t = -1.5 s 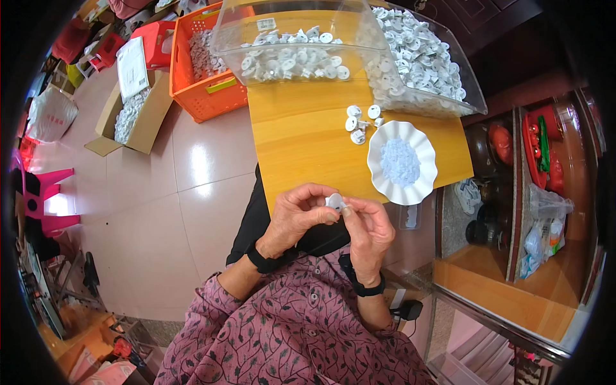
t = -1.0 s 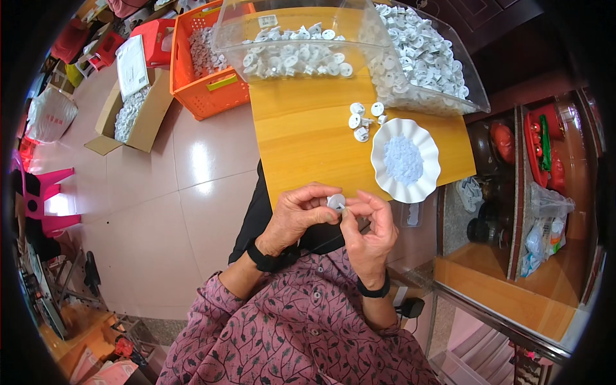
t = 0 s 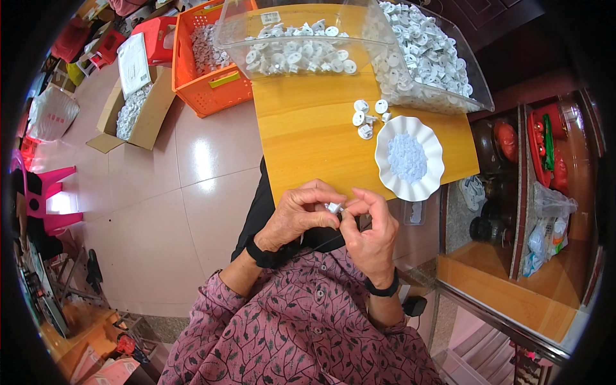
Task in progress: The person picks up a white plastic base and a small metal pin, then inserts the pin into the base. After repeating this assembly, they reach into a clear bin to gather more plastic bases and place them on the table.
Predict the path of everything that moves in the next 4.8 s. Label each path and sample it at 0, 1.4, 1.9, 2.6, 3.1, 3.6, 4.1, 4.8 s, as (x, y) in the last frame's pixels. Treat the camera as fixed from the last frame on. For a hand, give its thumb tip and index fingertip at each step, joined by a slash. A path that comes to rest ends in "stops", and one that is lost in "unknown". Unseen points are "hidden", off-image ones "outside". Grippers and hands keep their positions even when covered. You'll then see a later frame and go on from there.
white round plastic base: (333, 207) (327, 202) (320, 185) hidden hidden hidden hidden hidden
left hand: (336, 224)/(342, 200) (332, 219)/(335, 195) (318, 189)/(324, 175) (261, 22)/(262, 15) (320, 170)/(320, 168) (304, 168)/(301, 161) (310, 171)/(307, 166) (317, 165)/(316, 162)
right hand: (348, 213)/(356, 193) (338, 204)/(340, 206) (341, 221)/(341, 222) (334, 242)/(338, 241) (370, 226)/(371, 226) (338, 226)/(344, 223) (350, 218)/(355, 217) (380, 219)/(380, 217)

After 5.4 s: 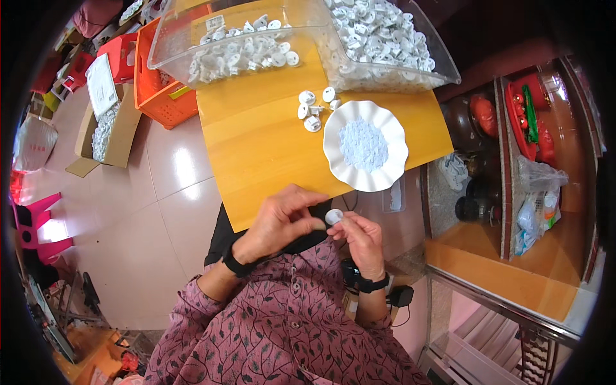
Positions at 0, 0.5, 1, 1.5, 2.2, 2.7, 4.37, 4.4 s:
white round plastic base: (334, 217) (307, 205) (297, 194) (297, 192) (292, 190) (288, 190) (292, 193) (292, 193)
small pin: hidden hidden hidden hidden hidden (311, 192) (294, 196) (294, 196)
left hand: (319, 227)/(325, 200) (309, 213)/(312, 199) (294, 195)/(301, 184) (293, 192)/(300, 183) (281, 187)/(294, 178) (273, 186)/(291, 175) (278, 191)/(297, 181) (278, 191)/(297, 182)
right hand: (345, 220)/(335, 221) (320, 213)/(316, 211) (339, 181)/(354, 162) (348, 186)/(348, 173) (338, 188)/(336, 176) (313, 196)/(315, 190) (301, 198)/(302, 184) (301, 198)/(302, 184)

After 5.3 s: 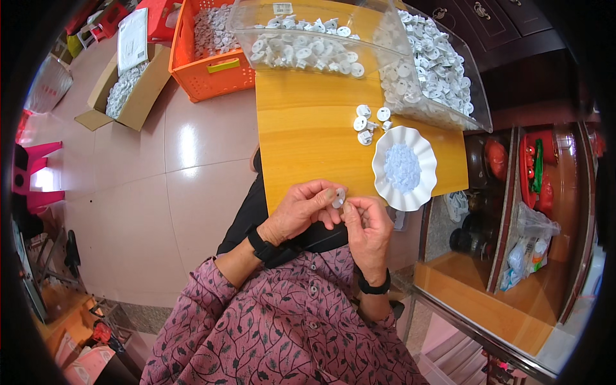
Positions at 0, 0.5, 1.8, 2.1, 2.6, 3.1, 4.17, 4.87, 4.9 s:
white round plastic base: (360, 123) (360, 123) (360, 123) (360, 123) (353, 123) hidden (356, 184) (347, 193) (346, 194)
small pin: hidden hidden hidden hidden hidden hidden (376, 200) (365, 205) (365, 205)
left hand: (329, 190)/(344, 192) (334, 193)/(345, 192) (321, 16)/(328, 29) (361, 123)/(357, 122) (354, 133)/(354, 115) (348, 140)/(345, 134) (354, 193)/(360, 174) (339, 199)/(350, 177) (339, 198)/(349, 175)
right hand: (348, 206)/(352, 202) (345, 205)/(350, 203) (362, 219)/(367, 216) (378, 203)/(393, 192) (373, 197)/(384, 188) (383, 195)/(388, 193) (379, 205)/(378, 193) (370, 209)/(369, 203) (369, 209)/(368, 204)

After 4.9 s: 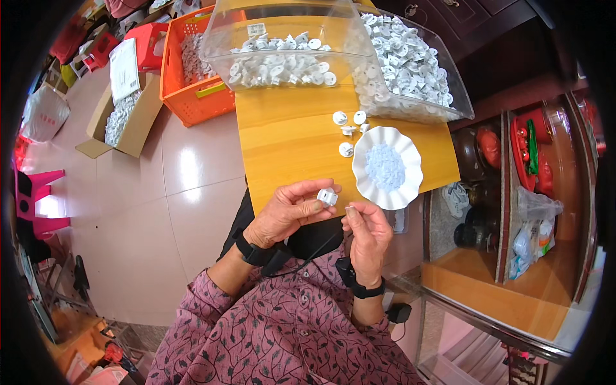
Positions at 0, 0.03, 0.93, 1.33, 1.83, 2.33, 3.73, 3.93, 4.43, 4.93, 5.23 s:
white round plastic base: (327, 197) (327, 197) (325, 209) (326, 207) (326, 208) (324, 207) (320, 211) (320, 210) (318, 209) (300, 198) (308, 202)
small pin: (347, 207) (347, 207) (338, 210) (338, 211) (335, 208) (333, 208) (329, 211) (328, 212) (329, 209) (333, 198) (329, 203)
left hand: (320, 203)/(329, 181) (320, 202)/(329, 180) (331, 225)/(334, 198) (328, 221)/(331, 193) (327, 221)/(329, 198) (329, 220)/(331, 198) (323, 223)/(327, 202) (322, 225)/(326, 202) (320, 222)/(324, 200) (305, 207)/(304, 187) (311, 215)/(314, 191)
right hand: (352, 211)/(351, 205) (352, 211)/(351, 205) (340, 213)/(340, 208) (341, 213)/(345, 210) (337, 213)/(340, 209) (335, 212)/(339, 209) (332, 217)/(337, 216) (330, 217)/(336, 216) (333, 213)/(338, 214) (338, 198)/(338, 196) (335, 204)/(335, 204)

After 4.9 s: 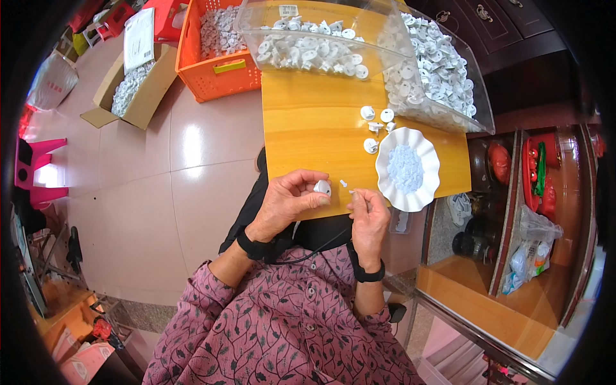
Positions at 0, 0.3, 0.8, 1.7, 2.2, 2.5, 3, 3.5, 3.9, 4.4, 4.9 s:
white round plastic base: (322, 190) (331, 196) (334, 199) (334, 200) stops
small pin: (351, 193) (349, 198) (341, 201) (339, 202) stops
left hand: (325, 199)/(325, 178) (331, 208)/(335, 184) (335, 211)/(339, 188) (336, 213)/(341, 189) (335, 213)/(340, 190) (333, 215)/(339, 190) (331, 214)/(337, 187) (332, 215)/(338, 189) stops
right hand: (357, 194)/(356, 191) (355, 199)/(355, 199) (344, 204)/(348, 204) (344, 204)/(348, 202) (344, 205)/(348, 203) (343, 206)/(348, 204) (342, 206)/(348, 204) (341, 206)/(348, 204) (339, 208)/(345, 205) stops

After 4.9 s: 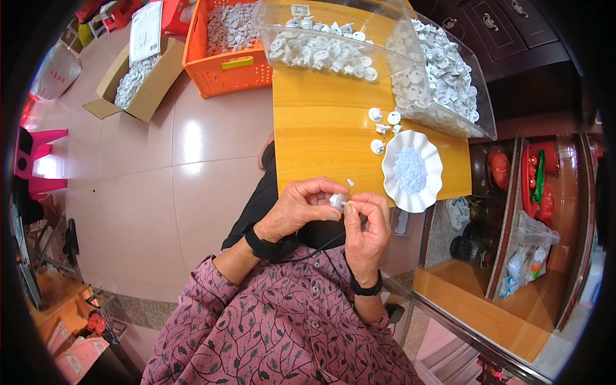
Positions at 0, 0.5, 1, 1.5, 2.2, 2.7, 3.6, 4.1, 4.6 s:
white round plastic base: (338, 201) (336, 200) (335, 203) (334, 200) (331, 201) (333, 202) (297, 69) hidden hidden
left hand: (337, 214)/(345, 191) (335, 214)/(344, 191) (334, 216)/(344, 193) (334, 212)/(342, 189) (333, 211)/(338, 193) (335, 216)/(340, 194) (299, 73)/(303, 62) (306, 26)/(301, 24) (355, 150)/(350, 146)
right hand: (347, 206)/(354, 207) (344, 206)/(351, 206) (344, 207)/(350, 206) (344, 206)/(351, 202) (342, 206)/(346, 205) (343, 208)/(347, 207) (348, 213)/(351, 210) (358, 200)/(360, 195) (351, 216)/(354, 196)

